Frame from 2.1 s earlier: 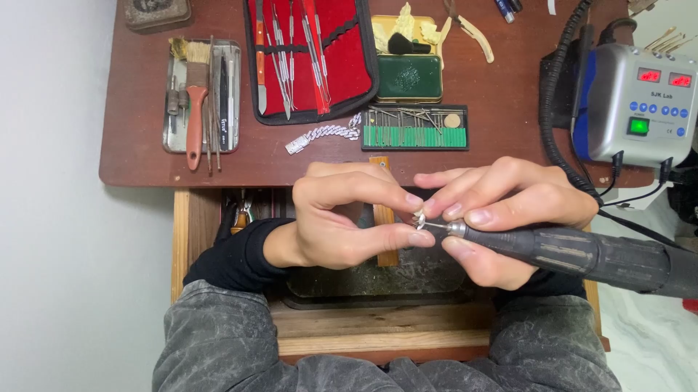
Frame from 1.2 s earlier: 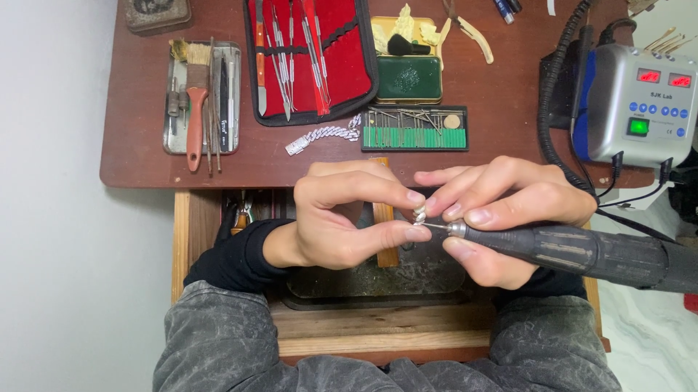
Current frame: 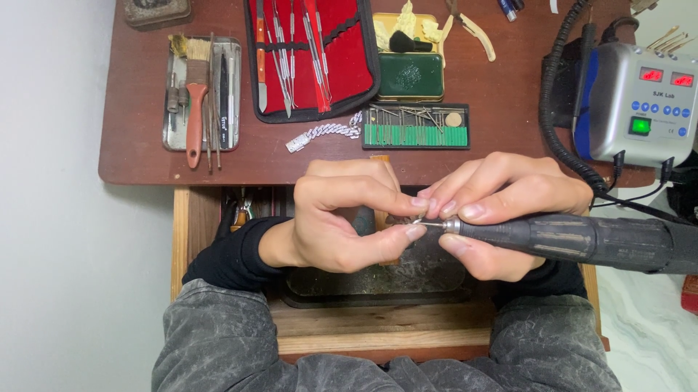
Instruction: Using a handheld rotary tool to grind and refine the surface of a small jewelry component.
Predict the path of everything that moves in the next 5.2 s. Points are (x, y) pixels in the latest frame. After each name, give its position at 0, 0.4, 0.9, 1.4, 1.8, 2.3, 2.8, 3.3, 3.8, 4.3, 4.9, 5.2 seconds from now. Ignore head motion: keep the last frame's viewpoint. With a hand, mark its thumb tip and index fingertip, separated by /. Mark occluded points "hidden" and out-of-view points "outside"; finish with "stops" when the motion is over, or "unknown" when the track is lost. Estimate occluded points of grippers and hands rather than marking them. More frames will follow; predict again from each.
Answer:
left hand: (424, 225)/(421, 206) (423, 225)/(422, 205) (423, 225)/(423, 205) (425, 224)/(420, 206) (425, 226)/(421, 207) (423, 225)/(419, 207) (432, 237)/(413, 211) stops

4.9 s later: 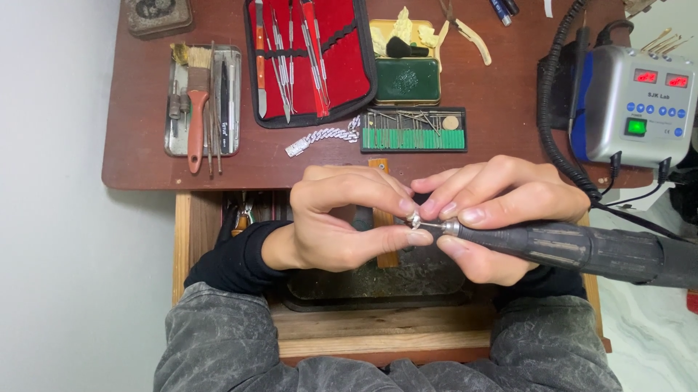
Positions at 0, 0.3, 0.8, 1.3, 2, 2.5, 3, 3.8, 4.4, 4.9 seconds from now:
black rotary tool handpiece: (560, 245) (558, 243) (558, 244) (560, 244) (562, 243) (565, 244) (559, 250) (566, 251) (556, 270) (553, 260)
left hand: (427, 244)/(408, 213) (426, 241)/(407, 210) (427, 241)/(408, 212) (428, 239)/(408, 214) (429, 239)/(411, 210) (426, 240)/(407, 207) (426, 241)/(409, 211) (428, 243)/(409, 212) (408, 232)/(403, 225) (405, 228)/(403, 226)
right hand: (444, 240)/(470, 219) (442, 243)/(470, 218) (442, 241)/(468, 220) (444, 240)/(468, 219) (447, 238)/(469, 218) (451, 234)/(477, 215) (442, 240)/(471, 220) (449, 237)/(474, 222) (440, 253)/(471, 235) (435, 247)/(467, 228)

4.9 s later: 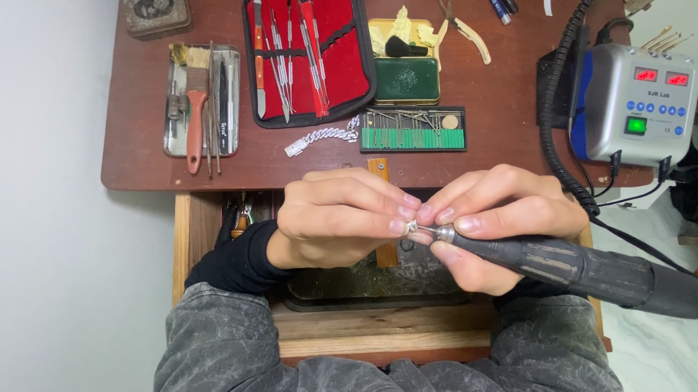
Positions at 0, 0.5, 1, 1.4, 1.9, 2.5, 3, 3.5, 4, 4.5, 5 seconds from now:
black rotary tool handpiece: (553, 261) (555, 263) (555, 265) (559, 266) (558, 264) (558, 262) (559, 263) (558, 264) (560, 265) (562, 252) (572, 247)
left hand: (404, 229)/(403, 228) (405, 227)/(404, 228) (401, 228)/(407, 229) (399, 230)/(407, 231) (406, 227)/(406, 228) (406, 229)/(408, 229) (406, 228)/(405, 226) (409, 229)/(406, 228) (409, 229)/(406, 228) (426, 240)/(406, 222) (427, 241)/(406, 210)
right hand: (435, 248)/(467, 229) (438, 247)/(469, 232) (440, 253)/(471, 234) (441, 251)/(471, 233) (441, 249)/(471, 231) (441, 247)/(472, 232) (442, 246)/(472, 231) (441, 249)/(472, 234) (440, 249)/(471, 233) (443, 240)/(471, 222) (458, 238)/(484, 220)

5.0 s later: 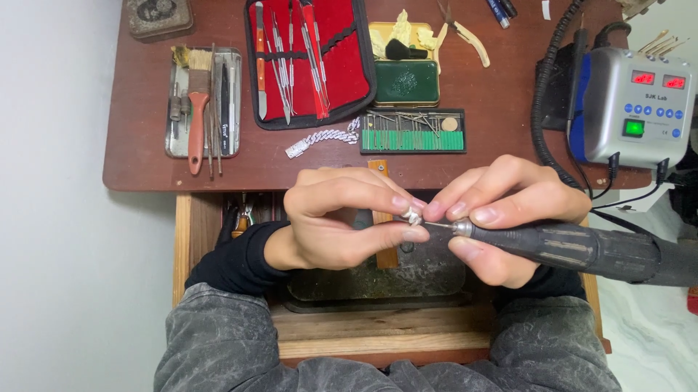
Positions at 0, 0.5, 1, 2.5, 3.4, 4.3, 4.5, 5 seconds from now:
left hand: (426, 240)/(406, 209) (418, 239)/(407, 201) (419, 238)/(412, 198) stops
right hand: (457, 237)/(483, 219) (460, 238)/(489, 219) (451, 239)/(478, 220) (445, 236)/(475, 216) stops

